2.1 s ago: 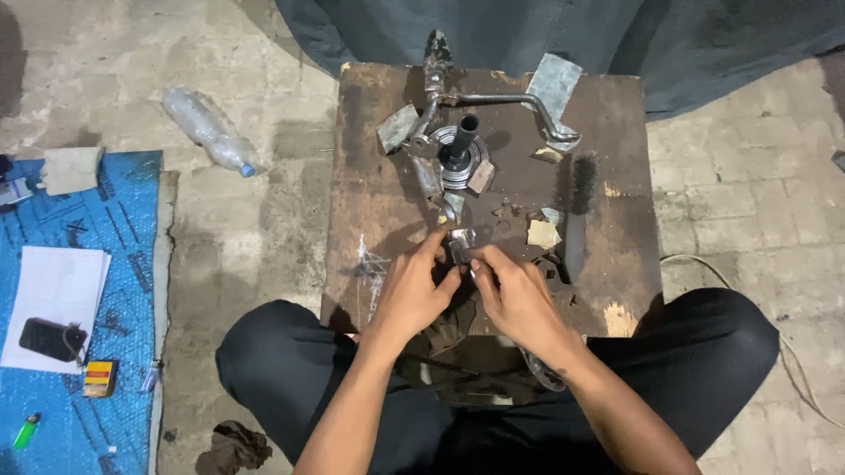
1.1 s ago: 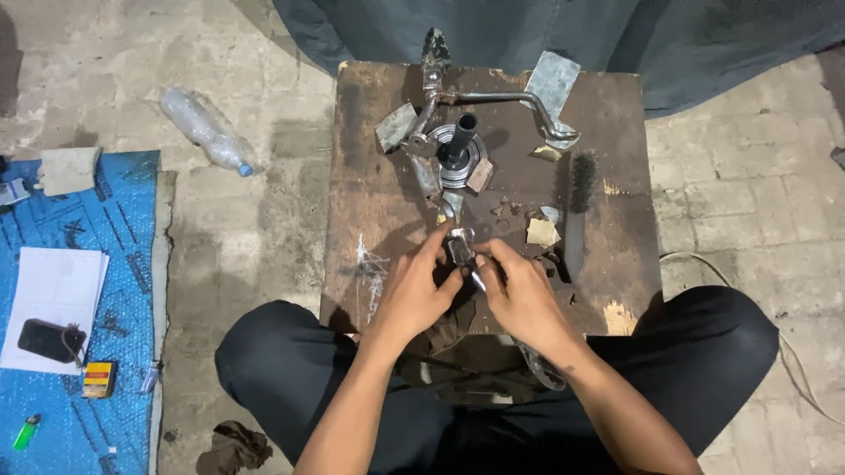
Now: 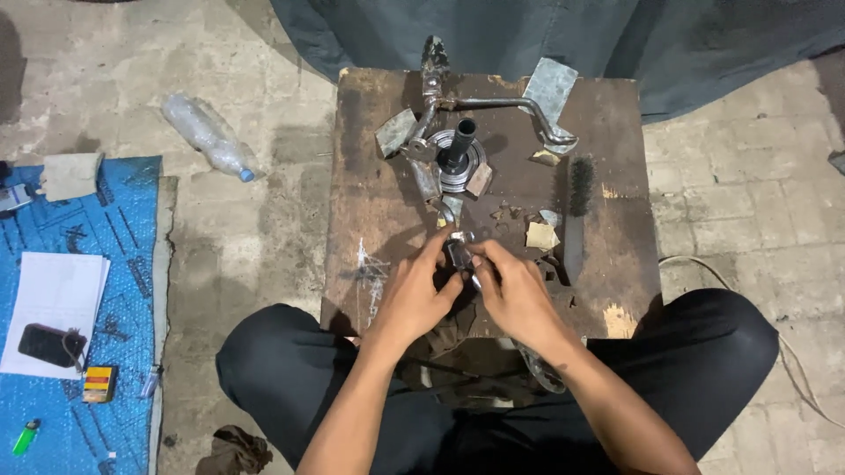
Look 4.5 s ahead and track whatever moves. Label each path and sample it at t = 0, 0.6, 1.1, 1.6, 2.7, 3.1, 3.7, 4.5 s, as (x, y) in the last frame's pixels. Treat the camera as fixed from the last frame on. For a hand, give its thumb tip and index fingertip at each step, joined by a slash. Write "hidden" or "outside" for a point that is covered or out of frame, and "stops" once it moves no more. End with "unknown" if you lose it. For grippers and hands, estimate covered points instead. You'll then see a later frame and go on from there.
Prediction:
right hand: (483, 266)/(467, 255) (484, 266)/(468, 258) (483, 268)/(466, 262) (490, 271)/(476, 266) (478, 276)/(474, 266) (480, 276)/(475, 263) (479, 279)/(478, 268) (480, 276)/(478, 269)

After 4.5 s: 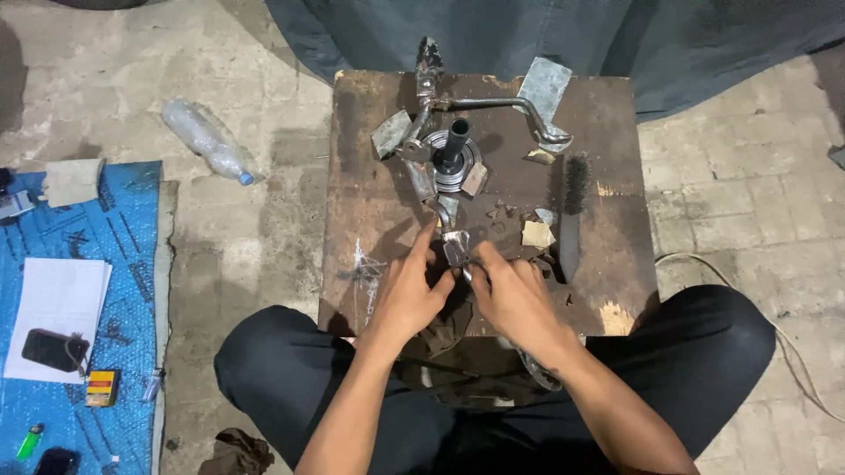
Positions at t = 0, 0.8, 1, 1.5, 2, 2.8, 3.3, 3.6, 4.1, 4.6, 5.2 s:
small dark piece of sandpaper: (471, 251) (472, 242) (468, 249) (469, 249) (468, 245) (469, 251) (469, 247) (470, 245) (487, 240) (474, 245) (469, 247)
right hand: (477, 275)/(475, 268) (478, 273)/(470, 263) (478, 273)/(471, 265) (483, 268)/(472, 260) (478, 266)/(468, 256) (477, 270)/(474, 263) (471, 268)/(467, 260) (475, 260)/(469, 255) (487, 253)/(482, 236) (474, 263)/(477, 257) (473, 270)/(479, 268)

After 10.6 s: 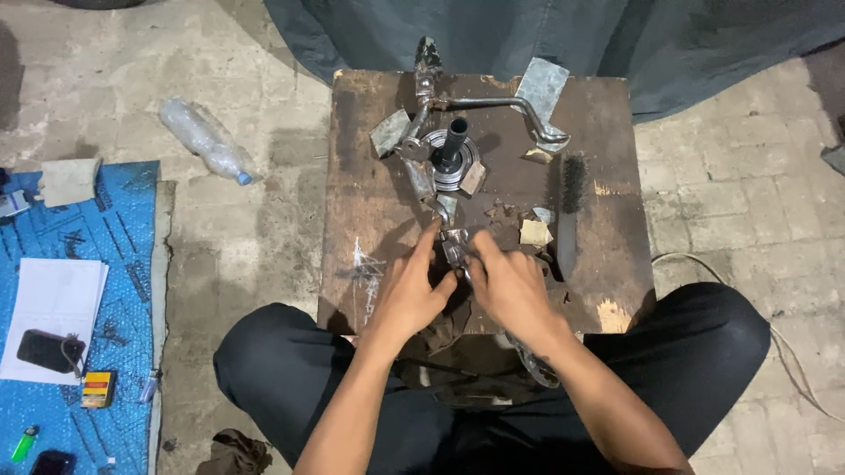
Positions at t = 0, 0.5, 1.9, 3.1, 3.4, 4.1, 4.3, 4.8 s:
small dark piece of sandpaper: (467, 243) (473, 248) (473, 260) (472, 257) (471, 252) (470, 251) (466, 247) (470, 243)
right hand: (476, 263)/(471, 261) (481, 273)/(482, 271) (479, 278)/(490, 272) (471, 270)/(474, 265) (470, 270)/(471, 266) (478, 273)/(477, 273) (472, 270)/(473, 270) (475, 265)/(472, 263)

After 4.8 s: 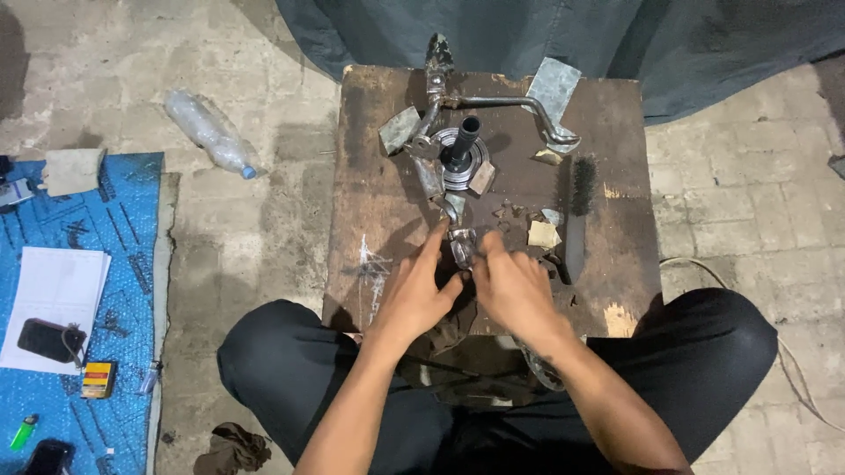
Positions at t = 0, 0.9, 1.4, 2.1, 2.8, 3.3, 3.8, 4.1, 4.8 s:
right hand: (482, 266)/(479, 264) (486, 259)/(492, 260) (488, 263)/(487, 263) (481, 261)/(482, 261) (484, 270)/(490, 271) (478, 272)/(477, 259) (478, 263)/(477, 248) (469, 264)/(469, 250) (479, 246)/(480, 235)

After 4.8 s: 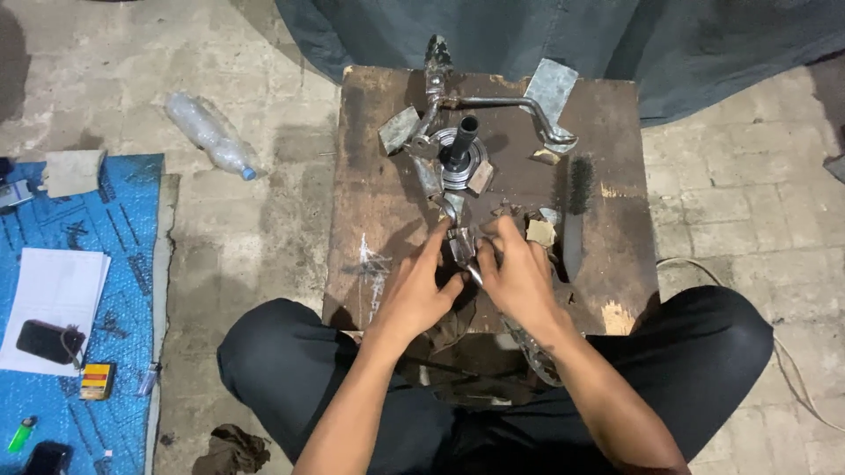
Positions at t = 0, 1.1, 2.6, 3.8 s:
right hand: (480, 245)/(481, 235) (480, 263)/(480, 256) (485, 269)/(487, 262) (487, 270)/(480, 258)

